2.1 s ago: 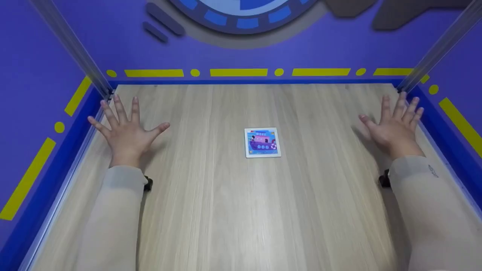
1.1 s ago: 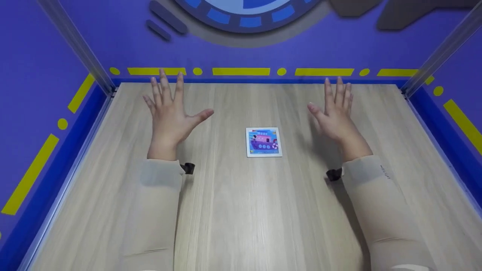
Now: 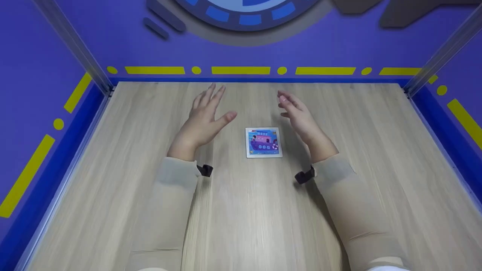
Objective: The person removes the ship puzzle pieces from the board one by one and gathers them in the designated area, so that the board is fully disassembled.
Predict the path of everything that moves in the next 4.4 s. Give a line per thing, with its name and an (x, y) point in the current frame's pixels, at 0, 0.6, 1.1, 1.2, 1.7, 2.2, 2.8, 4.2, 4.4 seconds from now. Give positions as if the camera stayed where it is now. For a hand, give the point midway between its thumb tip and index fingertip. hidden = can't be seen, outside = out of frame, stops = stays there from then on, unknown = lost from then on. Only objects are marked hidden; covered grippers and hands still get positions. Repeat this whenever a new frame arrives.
left hand: (234, 101) (250, 126) (253, 139) (253, 140) (253, 145) (253, 147) unknown
right hand: (282, 99) (265, 121) (264, 130) (263, 131) (261, 136) (261, 140) stops

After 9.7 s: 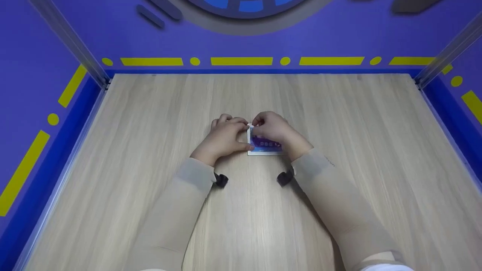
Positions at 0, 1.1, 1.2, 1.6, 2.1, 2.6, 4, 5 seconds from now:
light blue puzzle piece with black and red marks: (252, 128) (255, 130) (256, 130) (255, 129) (256, 125) (280, 108) (328, 106) (328, 106)
right hand: (255, 133) (258, 131) (258, 132) (259, 131) (262, 124) (286, 107) (332, 103) (333, 107)

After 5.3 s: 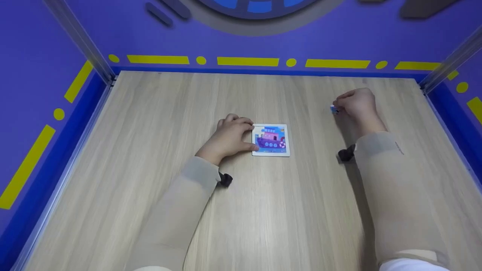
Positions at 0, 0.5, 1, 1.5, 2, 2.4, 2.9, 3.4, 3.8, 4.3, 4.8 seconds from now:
blue puzzle piece with cabin windows: (270, 130) (270, 130) (270, 130) (270, 130) (270, 130) (269, 131) (269, 130) (268, 130) (269, 130) (270, 129) (279, 113)
right hand: (336, 105) (310, 102) (285, 112) (273, 127) (268, 134) (267, 135) (268, 134) (268, 133) (271, 130) (272, 131) (283, 115)

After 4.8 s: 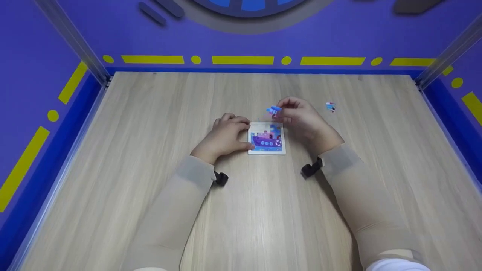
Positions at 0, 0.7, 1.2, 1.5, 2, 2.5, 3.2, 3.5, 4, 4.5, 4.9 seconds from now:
blue puzzle piece with cabin windows: (274, 111) (312, 87) (339, 87) (345, 92) (348, 102) (347, 104) stops
right hand: (279, 113) (318, 87) (346, 88) (351, 93) (356, 102) (354, 105) (354, 108) (355, 108) (351, 100) (324, 93) (300, 100)

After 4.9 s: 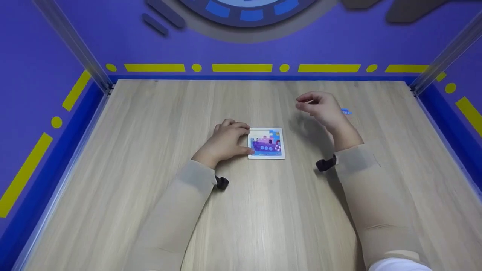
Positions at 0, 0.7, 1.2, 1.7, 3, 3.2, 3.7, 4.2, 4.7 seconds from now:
sky blue puzzle piece with orange corner: (275, 135) (275, 135) (276, 135) (276, 134) (274, 134) (275, 134) (274, 131) (281, 120) (302, 104)
right hand: (298, 106) (276, 136) (275, 140) (275, 141) (275, 137) (275, 137) (278, 134) (284, 124) (304, 105)

